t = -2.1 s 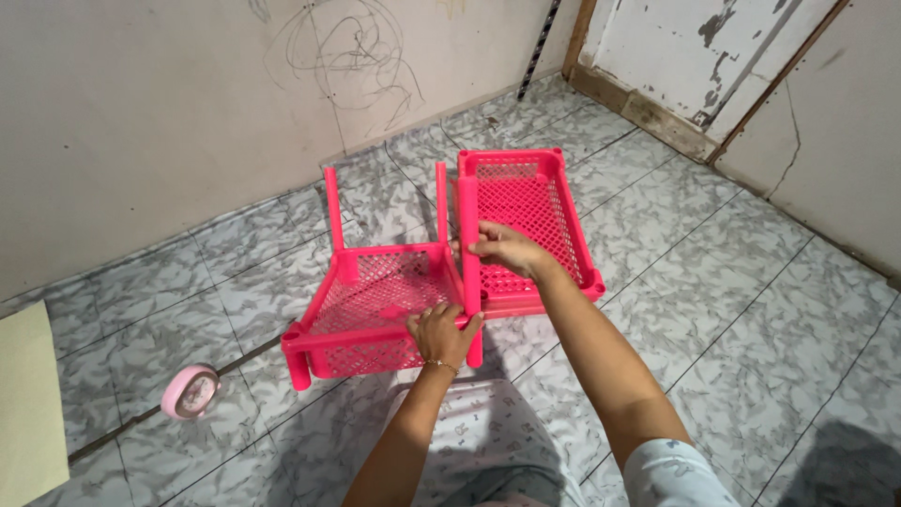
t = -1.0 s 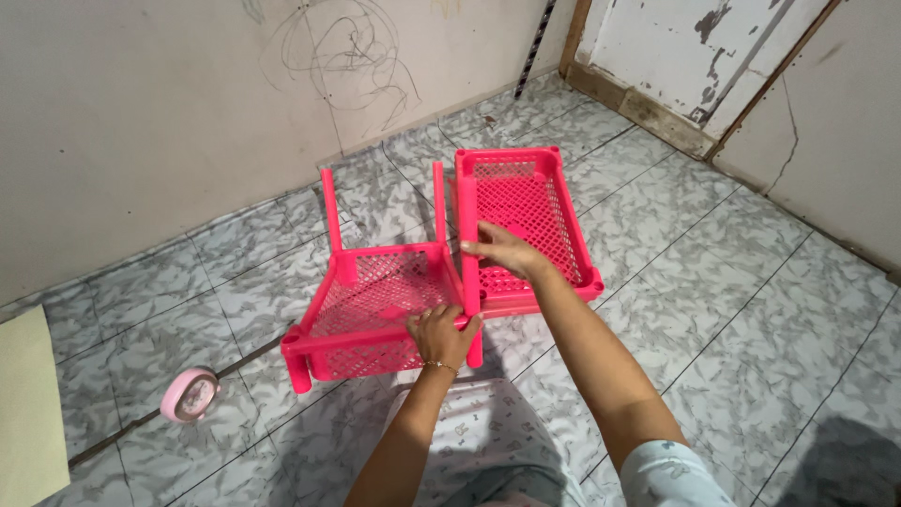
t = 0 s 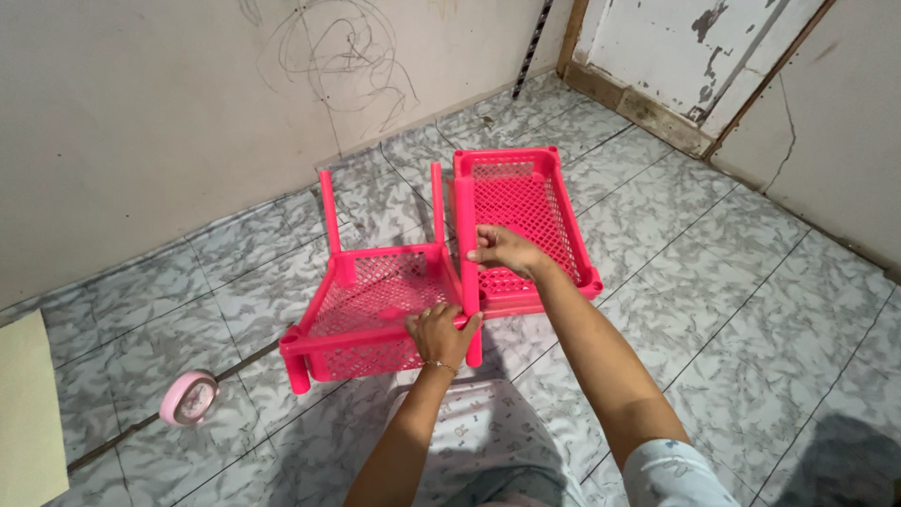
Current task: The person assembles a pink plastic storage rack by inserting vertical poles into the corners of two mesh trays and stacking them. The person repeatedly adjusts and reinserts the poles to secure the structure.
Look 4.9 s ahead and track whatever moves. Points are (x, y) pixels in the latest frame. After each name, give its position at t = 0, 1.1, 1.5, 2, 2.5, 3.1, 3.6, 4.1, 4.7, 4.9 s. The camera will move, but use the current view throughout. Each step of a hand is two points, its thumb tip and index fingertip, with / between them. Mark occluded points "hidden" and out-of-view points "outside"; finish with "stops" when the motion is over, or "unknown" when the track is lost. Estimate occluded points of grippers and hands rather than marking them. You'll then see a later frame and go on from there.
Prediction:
pink mesh tray with upright poles: (384, 311) (387, 310) (401, 303) (410, 283) (416, 279) (424, 265) (424, 262) (418, 266) (411, 287) (412, 287)
pink plastic pole: (467, 246) (472, 240) (488, 223) (481, 172) (482, 163) (475, 145) (477, 145) (502, 160) (531, 234) (532, 220)
pink plastic pole: hidden hidden hidden hidden hidden hidden (536, 287) (583, 173) (444, 240) (431, 245)
left hand: (480, 316)/(460, 315) (481, 317)/(463, 303) (381, 320)/(360, 305) (376, 342)/(360, 320) (392, 331)/(368, 311) (403, 344)/(369, 325) (405, 330)/(377, 312) (421, 317)/(396, 302) (420, 319)/(398, 295) (416, 319)/(397, 295)
right hand: (467, 257)/(466, 246) (482, 302)/(481, 300) (488, 286)/(492, 290) (499, 235)/(495, 234) (533, 232)/(525, 232) (546, 295)/(542, 289) (553, 293)/(555, 284) (626, 188)/(645, 167) (476, 197)/(479, 166) (451, 195)/(452, 157)

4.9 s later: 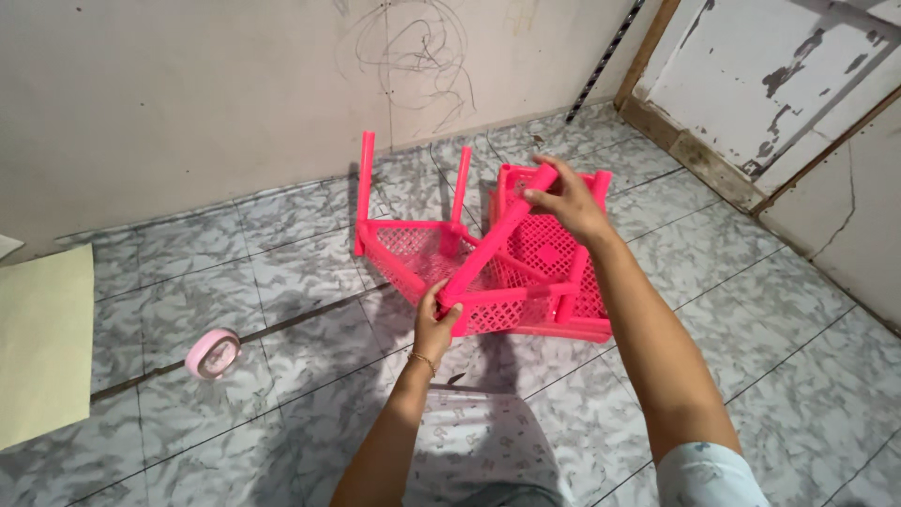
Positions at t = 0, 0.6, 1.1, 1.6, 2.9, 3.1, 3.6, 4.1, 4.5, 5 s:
pink plastic pole: (587, 232) (603, 272) stops
pink plastic pole: (497, 235) (472, 231) (478, 240) stops
right hand: (526, 192)/(531, 158) (483, 188)/(483, 183) (485, 210)/(486, 207) (493, 216)/(489, 216) (482, 231)/(475, 219) (475, 228)/(473, 219) (485, 233)/(479, 221) (483, 237)/(473, 225) (483, 241)/(474, 226) (477, 246)/(468, 234)

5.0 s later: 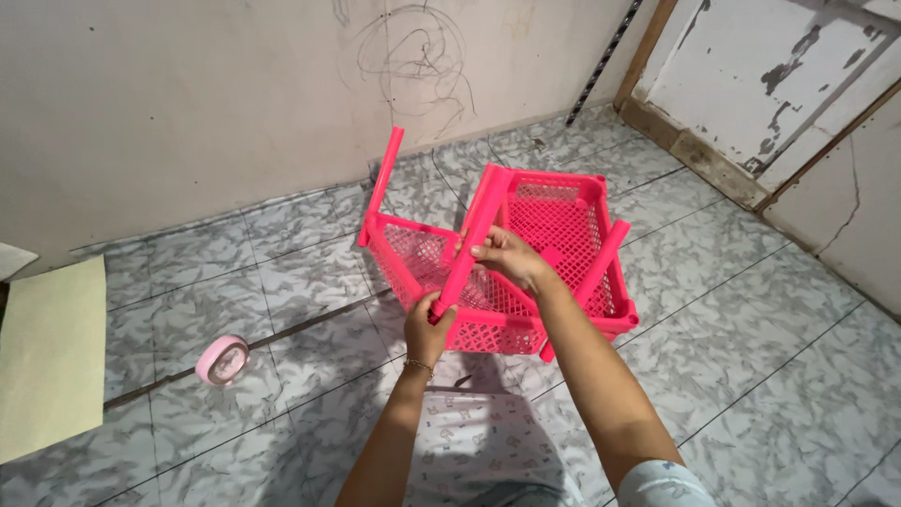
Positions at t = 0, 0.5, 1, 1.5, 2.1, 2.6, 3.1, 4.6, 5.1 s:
pink mesh tray with upright poles: (456, 287) (456, 288) (456, 287) (456, 287) (457, 286) (457, 287) (456, 285) (433, 262) (434, 265)
pink plastic pole: (598, 266) (599, 266) (600, 267) (599, 268) (599, 267) (599, 268) (599, 265) (528, 289) (510, 307)
pink plastic pole: (470, 241) (471, 241) (472, 241) (473, 242) (472, 241) (473, 241) (472, 239) (381, 269) (377, 299)
left hand: (455, 308)/(442, 294) (455, 306)/(441, 292) (455, 306)/(442, 292) (454, 307)/(441, 293) (456, 306)/(443, 292) (455, 308)/(442, 294) (452, 307)/(438, 291) (383, 323)/(370, 302) (386, 336)/(370, 324)
right hand: (472, 248)/(464, 236) (469, 250)/(463, 241) (471, 245)/(467, 240) (479, 244)/(469, 230) (470, 240)/(469, 230) (475, 243)/(471, 234) (480, 243)/(476, 233) (497, 324)/(496, 320) (484, 334)/(488, 330)

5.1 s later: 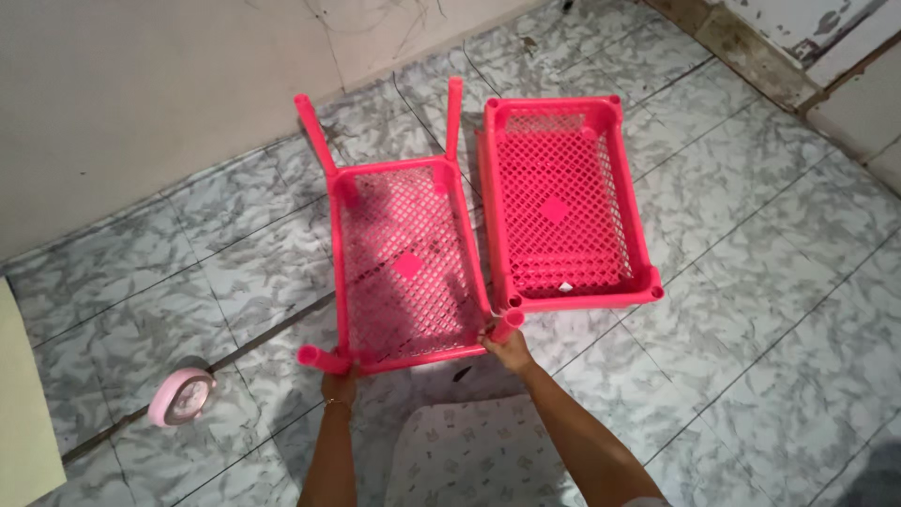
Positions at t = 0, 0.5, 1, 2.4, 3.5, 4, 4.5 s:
pink mesh tray with upright poles: (407, 265) (421, 265) (451, 242) (423, 370) stops
pink plastic pole: (504, 328) (515, 317) (537, 312) (524, 315) stops
pink plastic pole: (324, 361) (344, 366) (365, 340) (358, 331) stops
pink mesh tray: (563, 203) (563, 203) (563, 203) (564, 201) (572, 181) (552, 104) (427, 156)
left hand: (361, 351)/(342, 337) (372, 357)/(367, 353) (392, 336)/(386, 332) (533, 279)/(525, 271) (536, 258)/(529, 244) (488, 209)/(482, 186) (346, 274)/(347, 249)
right hand: (477, 336)/(482, 329) (487, 324)/(503, 321) (509, 319)/(522, 316) (669, 256)/(676, 241) (672, 239)/(673, 230) (676, 200)/(684, 183) (551, 240)/(556, 223)

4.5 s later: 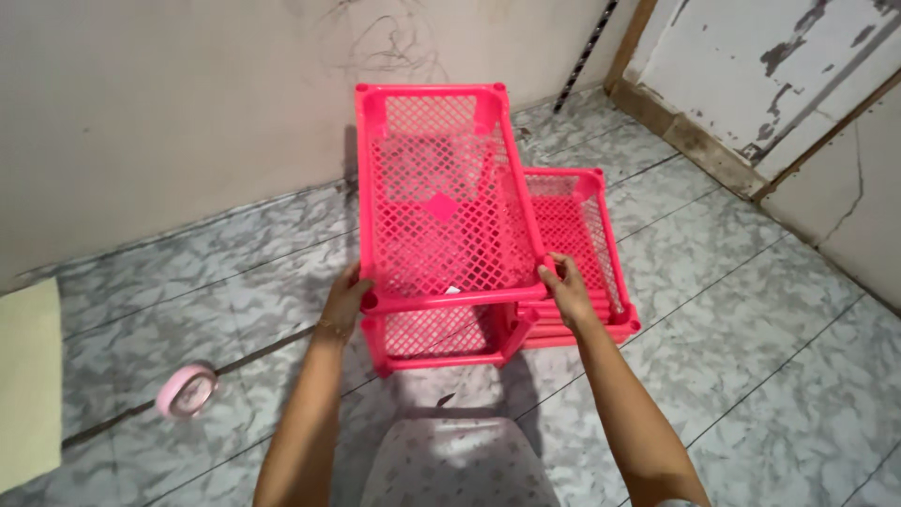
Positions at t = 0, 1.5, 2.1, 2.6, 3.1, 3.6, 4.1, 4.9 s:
pink mesh tray: (443, 201) (442, 228) (437, 232) (439, 235) (436, 234) (437, 234) (444, 232) (440, 227)
left hand: (373, 281)/(376, 262) (368, 300)/(372, 302) (364, 338)/(363, 323) (385, 337)/(376, 319) (389, 336)/(381, 322) (375, 324)/(382, 322) (376, 318)/(382, 316) (532, 320)/(540, 295)
right hand: (543, 268)/(547, 256) (538, 292)/(541, 282) (514, 303)/(517, 286) (379, 334)/(363, 316) (382, 335)/(367, 313) (374, 334)/(368, 314) (389, 323)/(382, 300) (524, 324)/(524, 302)

